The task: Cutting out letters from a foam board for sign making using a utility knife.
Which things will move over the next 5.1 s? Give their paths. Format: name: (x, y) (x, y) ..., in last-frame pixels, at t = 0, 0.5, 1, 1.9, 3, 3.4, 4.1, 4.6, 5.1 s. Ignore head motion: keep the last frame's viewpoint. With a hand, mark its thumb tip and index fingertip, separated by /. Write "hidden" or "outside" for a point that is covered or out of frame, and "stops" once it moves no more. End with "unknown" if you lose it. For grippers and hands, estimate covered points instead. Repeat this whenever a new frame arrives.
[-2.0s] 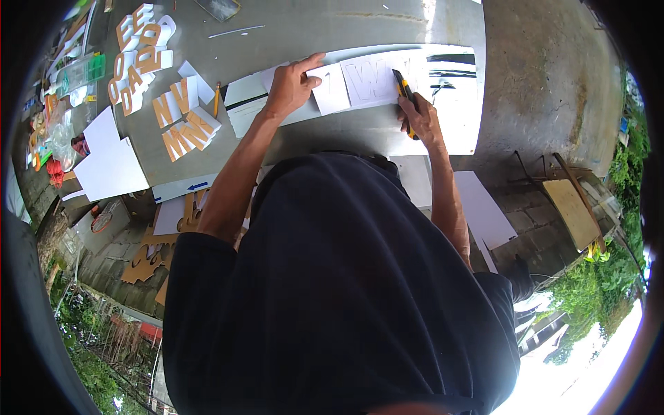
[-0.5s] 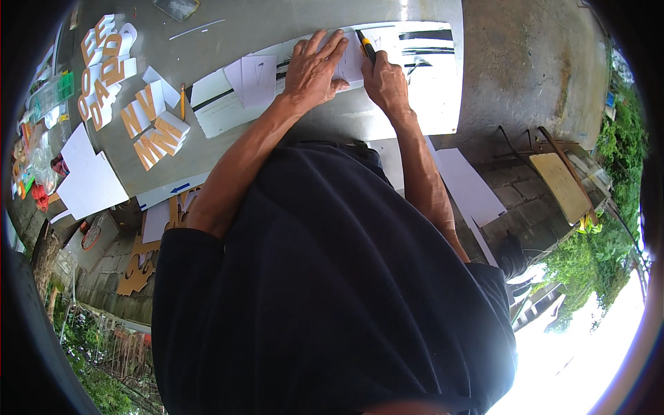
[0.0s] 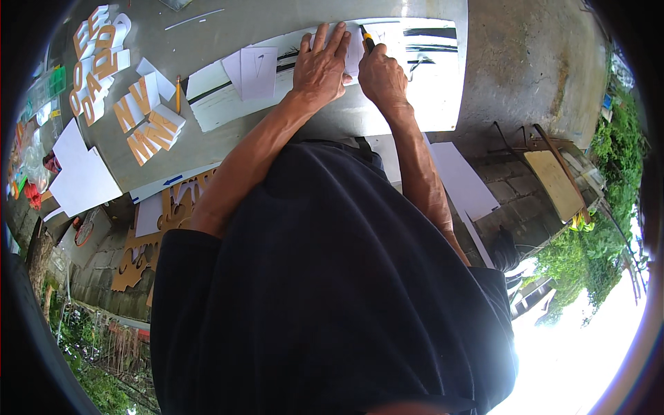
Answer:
yellow and black utility knife: (368, 41) (370, 46) (370, 57) (373, 93) (370, 43) (371, 44) (369, 56) (372, 88) (369, 97)
right hand: (365, 53)/(377, 59) (364, 60)/(378, 65) (365, 70)/(378, 76) (368, 106)/(379, 111) (368, 54)/(378, 61) (367, 55)/(379, 61) (366, 72)/(379, 75) (369, 104)/(380, 109) (365, 110)/(375, 115)

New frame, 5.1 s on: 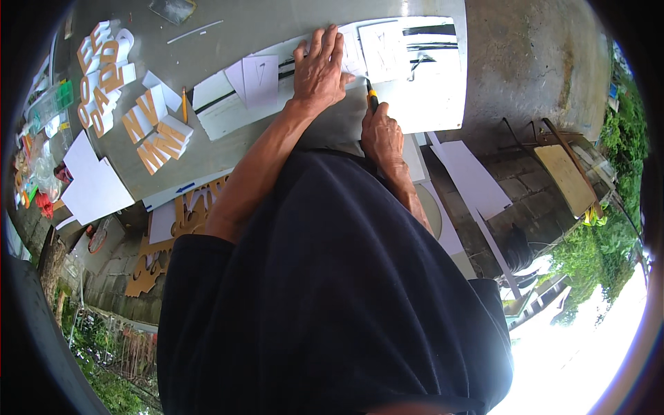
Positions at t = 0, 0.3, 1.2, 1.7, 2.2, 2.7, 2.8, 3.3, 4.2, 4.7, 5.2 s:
yellow and black utility knife: (372, 99) (399, 95) (393, 55) (342, 12) (283, 61) (371, 30) (377, 23) (343, 58) (376, 30) (341, 12) (347, 29)
white foam piece marked W: (343, 55) (321, 57) (307, 59) stops
white foam piece with pencilled letter: (384, 52) (384, 52) (379, 47) (325, 7) outside stops
white foam piece with pencilled letter: (260, 81) (260, 81) (260, 81) (260, 81) (272, 76) (332, 29) (335, 7) outside stops
narrow white straightedge strip: (163, 90) (163, 90) (163, 90) (163, 90) (163, 90) (163, 90) (163, 90) (163, 90) (163, 90) (163, 90) (182, 90)
left hand: (349, 76)/(340, 37) (327, 77)/(327, 41) (236, 113)/(229, 105) (250, 106)/(240, 92) (264, 99)/(252, 78) (256, 97)/(251, 85) (247, 101)/(246, 96) outside (253, 114)/(250, 105) (181, 83)/(167, 78) (167, 63)/(156, 61)
right hand: (370, 112)/(380, 117) (389, 106)/(397, 109) (374, 73)/(418, 49) (338, 33)/outside (285, 86)/(288, 44) (349, 30)/(361, 32) (356, 21)/(365, 22) (323, 80)/(355, 64) (367, 43)/(380, 40) (336, 24)/(348, 20) (338, 42)/(351, 41)

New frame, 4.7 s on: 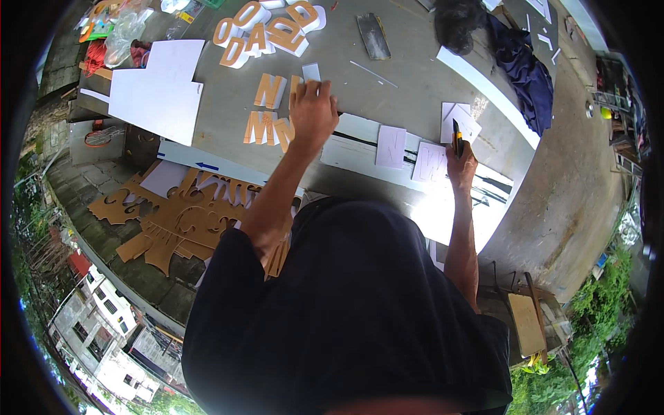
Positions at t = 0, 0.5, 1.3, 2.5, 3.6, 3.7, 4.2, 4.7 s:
yellow and black utility knife: (458, 139) (453, 153) (423, 171) (395, 158) (443, 178) (442, 179) (390, 194) (382, 187)
white foam piece marked N: (391, 146) (391, 146) (391, 146) (397, 164) stops
narrow white straightedge strip: (311, 74) (313, 99) (380, 140) (379, 155) (389, 152) stops
left hand: (334, 99)/(328, 84) (322, 68)/(314, 58) (381, 116)/(385, 101) (374, 178)/(380, 134) (390, 173)/(391, 134) (390, 172)/(391, 134) (389, 168)/(392, 135) (388, 168)/(391, 136)
right hand: (450, 145)/(457, 147) (444, 158)/(450, 161) (410, 173)/(413, 176) (388, 167)/(397, 161) (428, 177)/(431, 182) (424, 179)/(428, 183) (382, 195)/(395, 184) (375, 193)/(393, 181)

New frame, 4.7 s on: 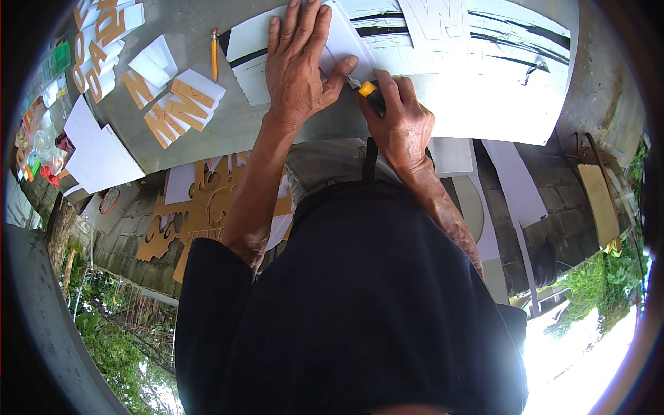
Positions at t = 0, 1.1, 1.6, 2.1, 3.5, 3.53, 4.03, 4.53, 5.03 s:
yellow and black utility knife: (368, 90) outside outside (549, 29) (483, 133) (481, 133) (501, 118) (465, 102) (538, 117)
long backing board with black-streaked side: (399, 37) (399, 37) (399, 37) (423, 24) (411, 54) (409, 57) (403, 45) (409, 45) (411, 41)
white foam piece marked W: (436, 18) outside outside stops
white foam piece marked N: (348, 50) (342, 45) (342, 45) (309, 29) (239, 52) (240, 53) (262, 52) (265, 49) (313, 54)
narrow white straightedge strip: (341, 39) outside outside outside stops
left hand: (359, 58)/(332, 9) (342, 36)/outside outside (317, 47)/(318, 9) (292, 77)/(303, 64) (292, 81)/(305, 68) (314, 94)/(331, 74) (286, 62)/(258, 32) (322, 55)/(301, 6)
right hand: (362, 102)/(379, 74) outside outside (531, 36)/(548, 25) (496, 137)/(498, 121) (492, 137)/(494, 120) (492, 115)/(504, 109) (454, 101)/(466, 101) (525, 106)/(538, 116)

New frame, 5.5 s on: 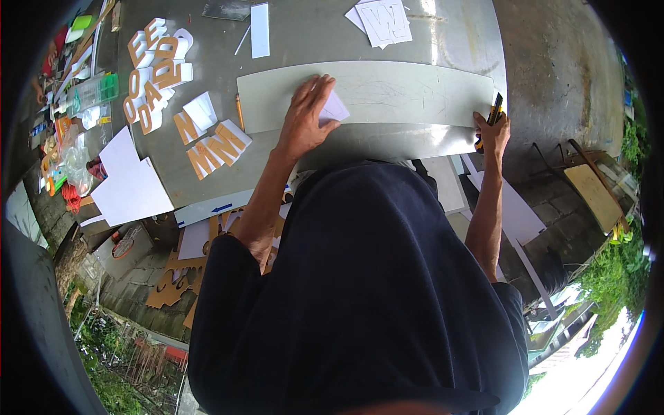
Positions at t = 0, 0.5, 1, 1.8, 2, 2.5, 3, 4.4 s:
yellow and black utility knife: (493, 114) (495, 117) (501, 112) (382, 100) (380, 110) (361, 117) (380, 108) (343, 123)
white foam piece marked N: (331, 106) (308, 88) (308, 88) (308, 88) (308, 88) (308, 88) (316, 97) (322, 89)
narrow white straightedge strip: (260, 30) (260, 30) (258, 20) (267, 35) (292, 68) (326, 85) (352, 80) (323, 87)
left hand: (335, 120)/(329, 77) (324, 86)/(308, 56) (286, 46)/(270, 40) (270, 49)/(260, 49) (305, 83)/(304, 80) (342, 111)/(337, 110) (331, 106)/(310, 79) (332, 104)/(309, 77)
right hand: (475, 113)/(493, 116) (477, 115)/(496, 114) (482, 114)/(504, 112) (366, 111)/(378, 106) (353, 117)/(364, 111) (346, 127)/(359, 104) (362, 116)/(380, 99) (341, 128)/(351, 107)

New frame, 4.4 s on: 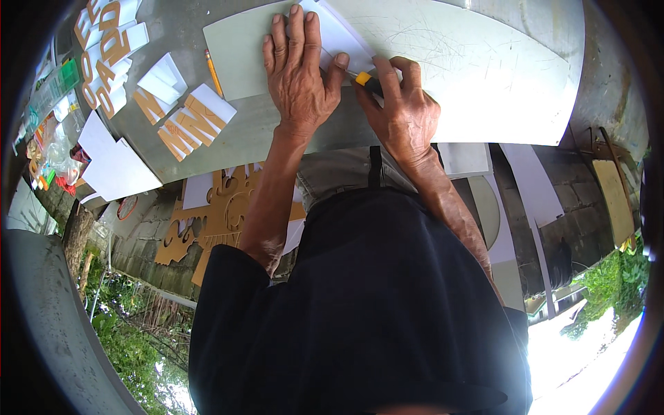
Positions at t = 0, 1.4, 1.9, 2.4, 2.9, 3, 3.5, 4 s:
yellow and black utility knife: (367, 82) (368, 82) (397, 80) (408, 63) (397, 28) (385, 25) (361, 20) (408, 79)
right hand: (364, 89)/(381, 62) (362, 90)/(380, 63) (382, 87)/(396, 86) (392, 66)/(400, 74) (391, 48)/(396, 45) (386, 51)/(394, 46) (369, 46)/(388, 43) (384, 82)/(395, 73)

